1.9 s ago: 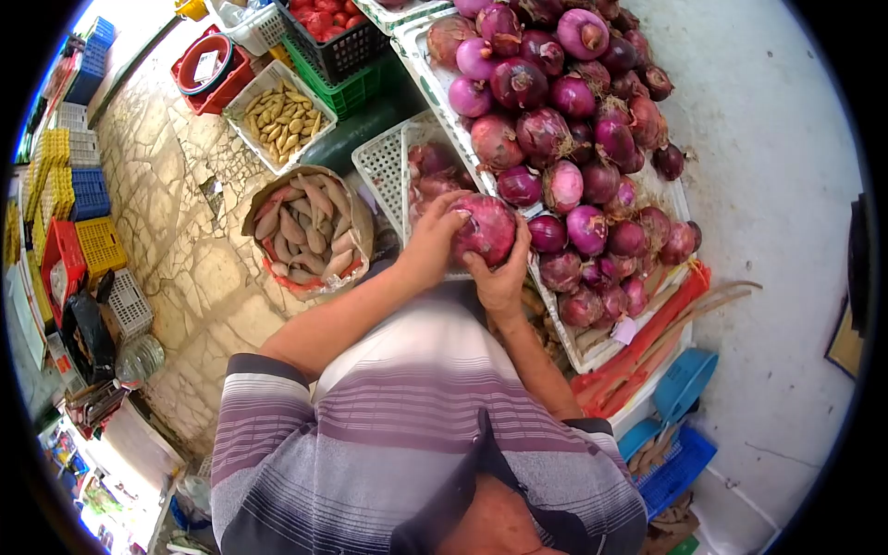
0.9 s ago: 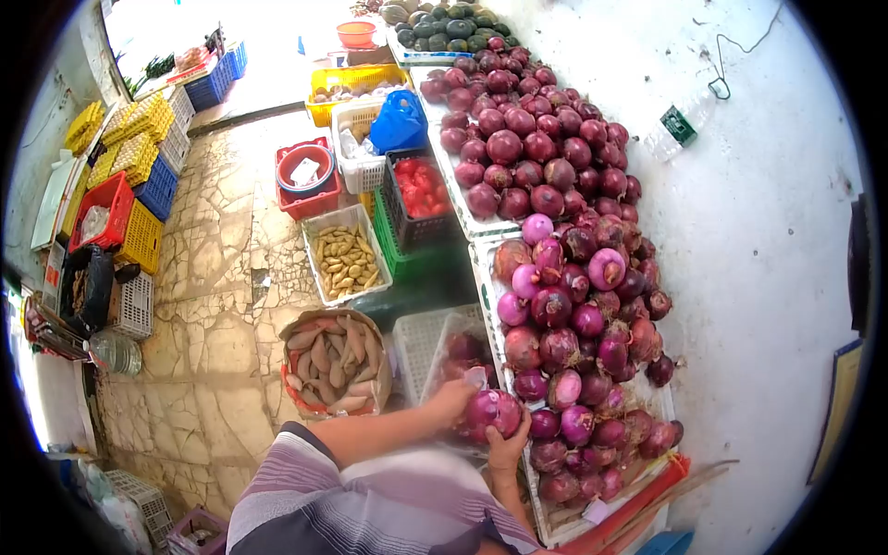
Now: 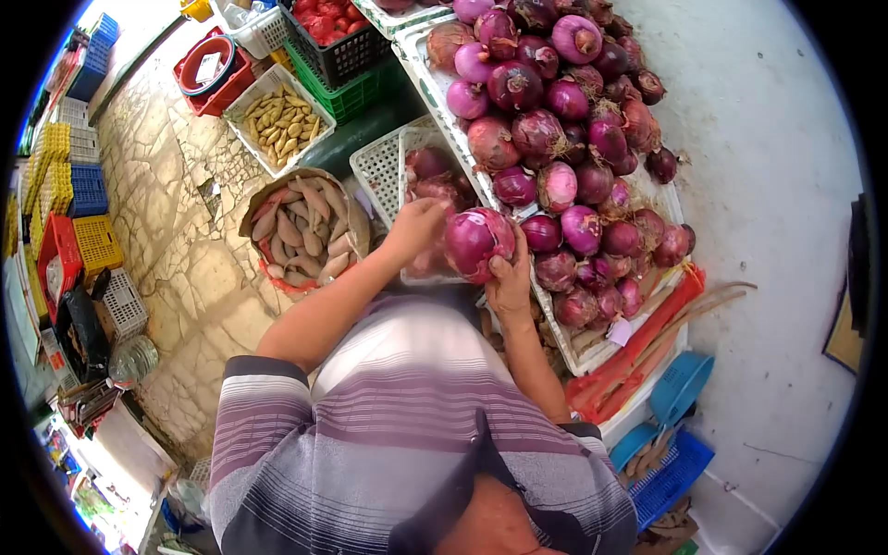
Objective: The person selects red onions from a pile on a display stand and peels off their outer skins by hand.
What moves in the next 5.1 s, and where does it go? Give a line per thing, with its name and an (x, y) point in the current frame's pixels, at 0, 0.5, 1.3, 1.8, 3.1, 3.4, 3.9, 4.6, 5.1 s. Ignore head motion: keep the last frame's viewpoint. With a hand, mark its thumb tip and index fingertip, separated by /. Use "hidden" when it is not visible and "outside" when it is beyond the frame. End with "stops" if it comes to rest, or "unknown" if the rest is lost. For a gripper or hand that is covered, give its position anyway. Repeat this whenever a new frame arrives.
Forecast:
large red onion: (479, 243) (476, 236) (471, 237) (474, 239) (472, 238) (470, 238) (460, 249) (461, 256) (497, 262)
left hand: (446, 206)/(452, 211) (466, 231)/(471, 203) (474, 243)/(461, 205) (478, 253)/(463, 208) (473, 247)/(470, 202) (470, 236)/(472, 204) (450, 219)/(454, 212) (450, 215)/(457, 224) (449, 209)/(451, 221)
right hand: (496, 260)/(506, 217) (490, 250)/(504, 212) (496, 240)/(493, 211) (500, 233)/(488, 215) (491, 234)/(493, 213) (489, 235)/(497, 216) (473, 238)/(483, 217) (492, 245)/(489, 227) (529, 252)/(512, 236)

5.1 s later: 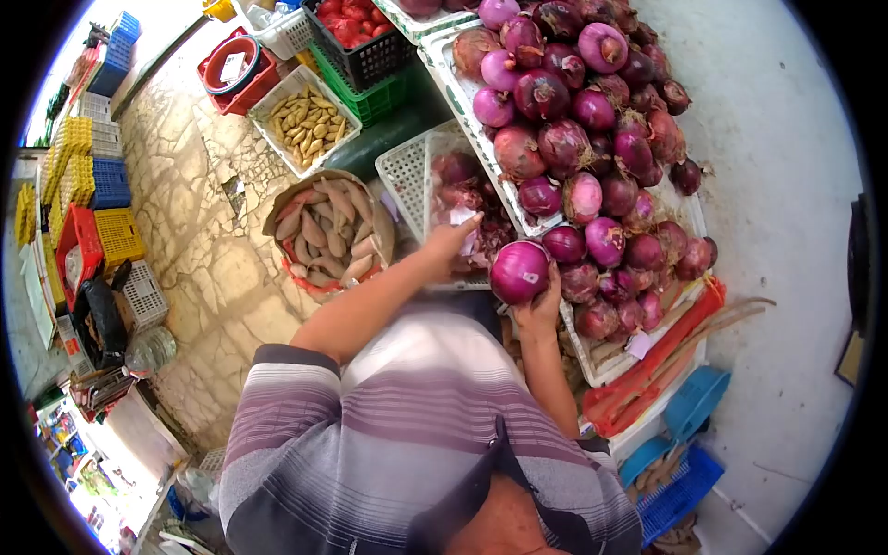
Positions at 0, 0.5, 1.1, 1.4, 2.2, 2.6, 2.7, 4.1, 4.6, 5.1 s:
large red onion: (520, 272) (499, 259) (482, 258) (476, 258) (479, 253) (489, 264) (492, 262) (477, 231) (479, 228) (478, 236)
left hand: (474, 217)/(476, 229) (498, 239)/(507, 238) (483, 245)/(484, 240) (477, 242)/(482, 240) (490, 255)/(481, 238) (493, 279)/(492, 245) (498, 282)/(490, 246) (466, 223)/(466, 207) (473, 232)/(465, 204) (482, 245)/(470, 214)
right hand: (552, 263)/(536, 246) (524, 252)/(520, 235) (514, 237)/(513, 233) (503, 249)/(501, 231) (485, 262)/(491, 235) (504, 243)/(493, 239) (505, 237)/(498, 235) (492, 237)/(501, 216) (500, 230)/(507, 206) (501, 236)/(498, 215)

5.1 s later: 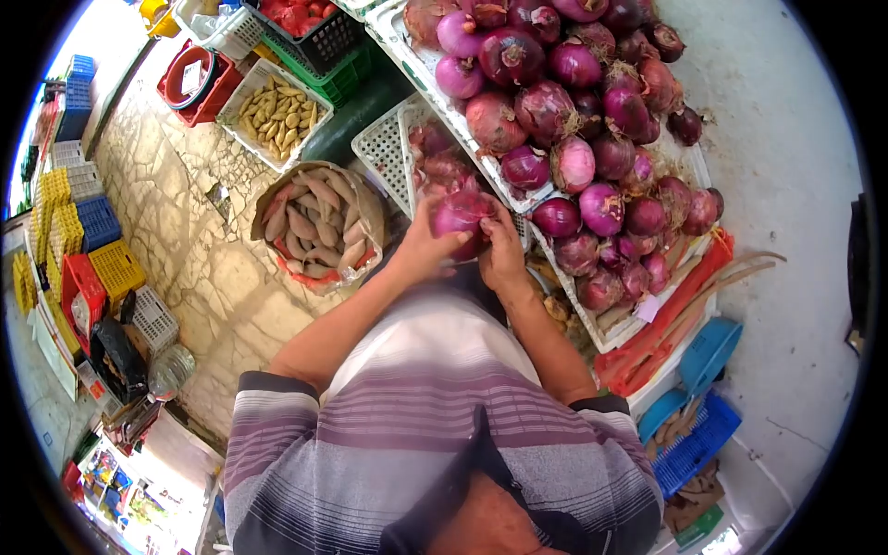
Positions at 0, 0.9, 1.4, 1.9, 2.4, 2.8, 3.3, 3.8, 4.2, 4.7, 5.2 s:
large red onion: (461, 223) (468, 234) (468, 241) (463, 245) (458, 254) (465, 252) (478, 253) (468, 247) (458, 229) stops
left hand: (464, 235)/(449, 199) (476, 253)/(460, 204) (474, 254)/(466, 210) (445, 220)/(451, 207) (440, 210)/(446, 213) (447, 206)/(456, 216) (465, 196)/(474, 210) (464, 217)/(476, 216) (453, 202)/(462, 200) (442, 199)/(452, 193) (442, 202)/(451, 193)
right hand: (486, 220)/(480, 195) (490, 220)/(480, 204) (494, 218)/(483, 208) (471, 231)/(472, 214) (455, 264)/(477, 227) (457, 274)/(487, 228) (465, 276)/(499, 234) (472, 266)/(492, 239) (476, 251)/(488, 235) (484, 236)/(487, 228) (476, 235)/(480, 217)

